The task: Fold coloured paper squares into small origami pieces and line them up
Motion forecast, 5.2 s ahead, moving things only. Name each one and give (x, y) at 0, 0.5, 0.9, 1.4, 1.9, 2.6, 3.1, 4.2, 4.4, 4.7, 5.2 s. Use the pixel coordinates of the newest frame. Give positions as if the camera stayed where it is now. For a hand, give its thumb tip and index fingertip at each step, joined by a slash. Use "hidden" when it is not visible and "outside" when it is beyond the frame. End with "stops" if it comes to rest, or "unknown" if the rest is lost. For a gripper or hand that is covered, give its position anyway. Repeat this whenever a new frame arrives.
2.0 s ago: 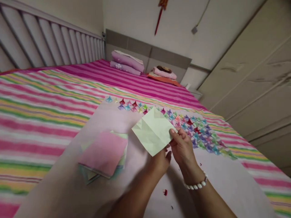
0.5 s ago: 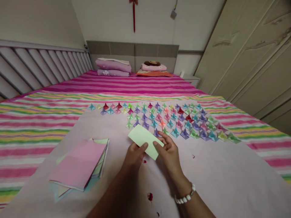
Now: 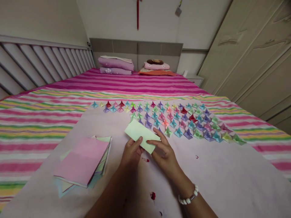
light green origami paper: (142, 135) (146, 135) (148, 139) (154, 140) (156, 143) (154, 146) (155, 147) (153, 148) (152, 148) (153, 145) (157, 141)
left hand: (144, 136)/(143, 130) (150, 141)/(149, 138) (152, 143)/(151, 142) (152, 143)/(146, 137) (152, 143)/(150, 141) (151, 142)/(150, 143) (151, 142)/(149, 141) (157, 146)/(152, 145) (157, 147)/(154, 143) (154, 143)/(154, 141) (150, 140)/(157, 141)
right hand: (154, 151)/(148, 142) (153, 143)/(156, 142) (154, 143)/(154, 141) (156, 142)/(156, 139) (154, 143)/(157, 136) (166, 136)/(160, 137) (159, 140)/(157, 137) (152, 144)/(152, 140) (152, 144)/(151, 140) (154, 142)/(153, 139) (158, 139)/(158, 143)

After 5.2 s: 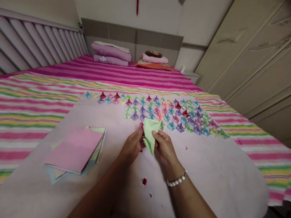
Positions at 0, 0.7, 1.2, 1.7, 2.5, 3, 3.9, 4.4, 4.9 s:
light green origami paper: (151, 133) (148, 136) (148, 139) (145, 140) (150, 138) (150, 139) (143, 139) (140, 138) (145, 138)
left hand: (144, 131)/(151, 132) (142, 129)/(150, 130) (146, 133)/(147, 133) (145, 132)/(145, 133) (143, 131)/(148, 133) (150, 138)/(150, 131) (146, 138)/(142, 129) (142, 138)/(141, 129) (140, 139)/(143, 130)
right hand: (152, 131)/(151, 135) (150, 132)/(150, 132) (151, 135)/(151, 131) (150, 136)/(148, 133) (151, 134)/(151, 130) (152, 134)/(152, 130) (145, 138)/(144, 131) (143, 140)/(142, 131) (148, 138)/(147, 132)

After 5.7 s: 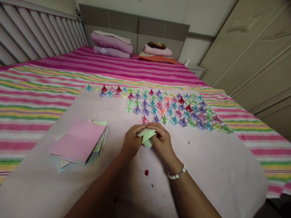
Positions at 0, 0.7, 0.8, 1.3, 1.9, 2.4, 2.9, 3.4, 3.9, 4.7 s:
light green origami paper: (147, 136) (146, 137) (145, 137) (146, 137) (150, 134) (158, 129) (160, 130) (161, 134) (160, 133) (152, 130)
left hand: (144, 135)/(148, 127) (147, 135)/(146, 128) (146, 135)/(144, 128) (145, 135)/(145, 130) (146, 131)/(149, 127) (153, 138)/(151, 124) (152, 135)/(151, 129) (154, 135)/(151, 132) (154, 138)/(151, 129) (154, 139)/(153, 136)
right hand: (151, 133)/(146, 128) (151, 133)/(147, 133) (151, 135)/(146, 134) (151, 135)/(146, 133) (152, 132)/(152, 128) (154, 128)/(156, 126) (154, 130)/(155, 130) (154, 132)/(155, 128) (153, 132)/(156, 125) (157, 124)/(154, 125)

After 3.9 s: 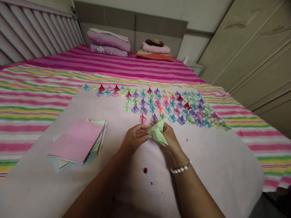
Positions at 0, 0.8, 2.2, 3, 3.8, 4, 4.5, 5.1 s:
light green origami paper: (158, 131) (150, 129) (145, 129) (147, 127) (146, 124) (146, 125) (148, 126) (146, 127)
left hand: (152, 137)/(149, 127) (152, 137)/(151, 134) (149, 130)/(136, 114) (143, 124)/(142, 127) (145, 130)/(141, 119) (143, 126)/(139, 119) (143, 128)/(141, 126) (145, 129)/(145, 124)
right hand: (151, 130)/(155, 123) (155, 123)/(152, 123) (148, 129)/(153, 131) (149, 128)/(154, 132) (150, 127)/(151, 127) stops

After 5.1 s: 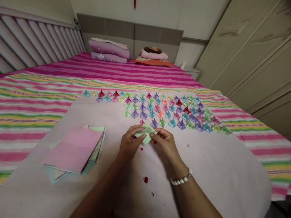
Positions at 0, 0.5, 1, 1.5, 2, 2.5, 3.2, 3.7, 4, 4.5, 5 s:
left hand: (145, 135)/(146, 130) (145, 137)/(148, 135) (147, 135)/(146, 132) (147, 136)/(146, 129) (147, 135)/(147, 133) (147, 135)/(146, 136) (145, 132)/(146, 132) (146, 133)/(148, 131) (145, 133)/(145, 128) (150, 138)/(146, 127) (146, 137)/(145, 129)

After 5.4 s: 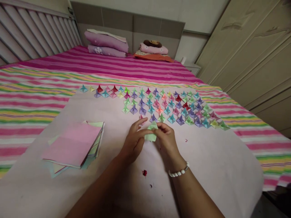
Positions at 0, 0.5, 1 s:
light green origami paper: (151, 132) (151, 129) (145, 128)
left hand: (143, 136)/(153, 132) (147, 136)/(151, 134) (146, 129)/(143, 131)
right hand: (152, 129)/(152, 126) (153, 128)/(151, 126) (151, 127)/(148, 122)

